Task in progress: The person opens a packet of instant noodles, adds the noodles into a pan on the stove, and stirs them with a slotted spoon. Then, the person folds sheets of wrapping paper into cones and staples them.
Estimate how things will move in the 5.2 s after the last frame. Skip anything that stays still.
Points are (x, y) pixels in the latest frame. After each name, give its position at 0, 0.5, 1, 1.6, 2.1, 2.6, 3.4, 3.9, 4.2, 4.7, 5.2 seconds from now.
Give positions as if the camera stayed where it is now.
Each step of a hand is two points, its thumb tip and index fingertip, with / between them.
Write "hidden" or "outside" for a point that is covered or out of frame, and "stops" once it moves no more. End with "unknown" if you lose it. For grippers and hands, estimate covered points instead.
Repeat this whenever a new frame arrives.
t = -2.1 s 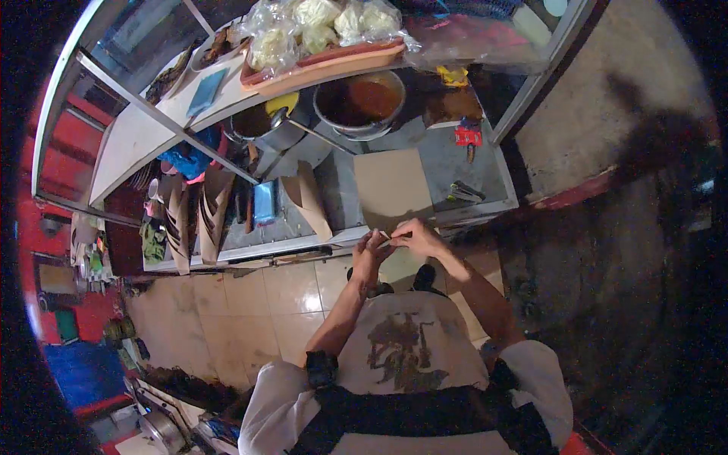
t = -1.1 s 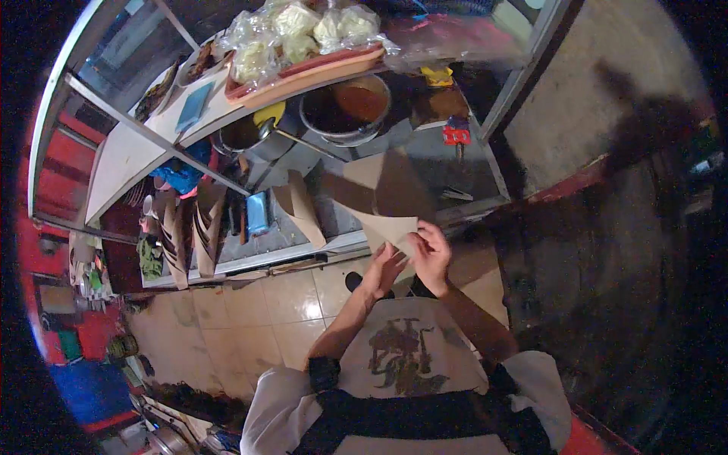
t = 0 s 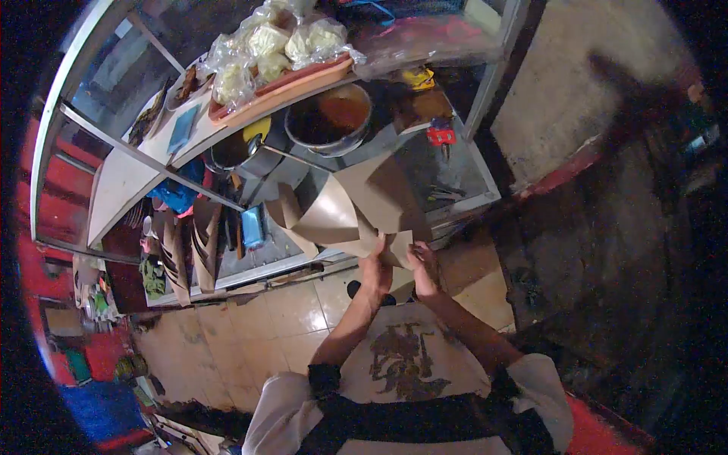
brown wrapping paper sheet: (344, 218) (368, 223) (450, 242) (374, 237) (318, 243) (295, 215) (298, 206) stops
brown wrapping paper sheet: (384, 188) (384, 188) (384, 188) (384, 188) (384, 188) (384, 188) (380, 205) (381, 201) (377, 221) (395, 227) (362, 216)
green and metal stapler: (444, 193) (444, 193) (444, 193) (435, 196) (386, 246) (437, 195) (451, 186) stops
left hand: (381, 240)/(380, 230) (379, 254)/(375, 251) (397, 272)/(392, 269) (362, 261)/(363, 263) (372, 254)/(369, 250) (333, 241)/(330, 246) (363, 257)/(368, 254) (365, 250)/(364, 244) (377, 257)/(379, 252) (391, 255)/(407, 251) (385, 242)/(396, 238)
right hand: (408, 250)/(408, 246) (380, 273)/(379, 267) (400, 268)/(413, 244) (425, 202)/(433, 186) (376, 253)/(380, 238) (427, 205)/(429, 186) (385, 264)/(376, 255) (384, 249)/(383, 245) (404, 228)/(406, 224) (436, 261)/(439, 259) (415, 264)/(416, 256)

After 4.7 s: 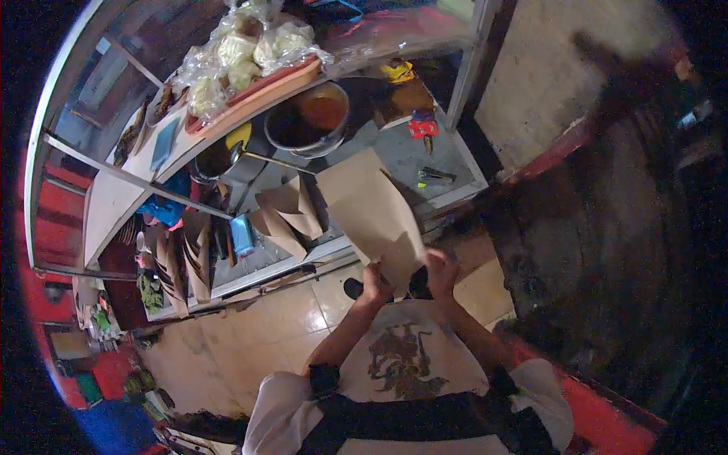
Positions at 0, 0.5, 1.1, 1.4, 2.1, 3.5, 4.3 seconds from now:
brown wrapping paper sheet: (381, 224) (347, 215) (315, 222) (326, 214) (325, 211) (275, 203) (275, 203)
brown wrapping paper sheet: (347, 174) (347, 174) (347, 174) (347, 174) (347, 174) (362, 200) (369, 222)
left hand: (378, 253)/(394, 247) (371, 241)/(381, 235) (364, 240)/(362, 229) (368, 241)/(370, 227) (372, 252)/(369, 260) (341, 260)/(343, 258) (369, 245)/(382, 240)
right hand: (425, 255)/(428, 253) (402, 260)/(403, 252) (387, 253)/(386, 244) (378, 262)/(381, 252) (408, 210)/(412, 187) (376, 255)/(370, 249) (423, 238)/(425, 241)

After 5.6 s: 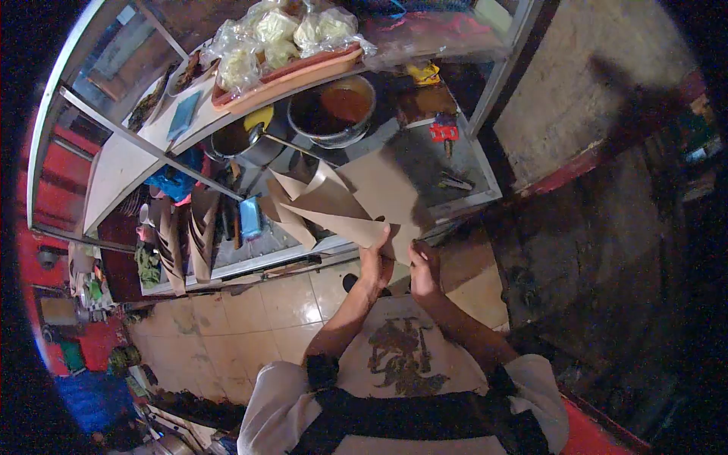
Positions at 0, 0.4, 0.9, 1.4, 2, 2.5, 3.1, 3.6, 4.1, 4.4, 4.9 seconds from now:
brown wrapping paper sheet: (339, 209) (341, 199) (369, 191) (364, 195) (282, 239) (300, 242) (254, 204) (250, 195) stops
brown wrapping paper sheet: (387, 188) (387, 188) (387, 188) (387, 188) (387, 188) (387, 188) (350, 214) (364, 202) (379, 220) (354, 229) (356, 220)
green and metal stapler: (455, 182) (455, 182) (455, 182) (455, 182) (376, 221) (362, 243) (451, 181) stops
left hand: (384, 229)/(383, 221) (382, 236)/(387, 220) (401, 242)/(401, 239) (384, 244)/(380, 246) (344, 240)/(343, 235) (337, 254)/(338, 243) (271, 232)/(250, 233) (359, 260)/(370, 260) (371, 252)/(368, 242) (375, 252)/(391, 245) (395, 253)/(409, 241)
right hand: (411, 246)/(409, 246) (396, 250)/(395, 245) (408, 240)/(407, 238) (399, 241)/(399, 222) (378, 226)/(377, 210) (350, 246)/(350, 238) (379, 248)/(372, 226) (388, 237)/(380, 232) (432, 242)/(435, 237) (410, 269)/(411, 261) (424, 265)/(425, 252)

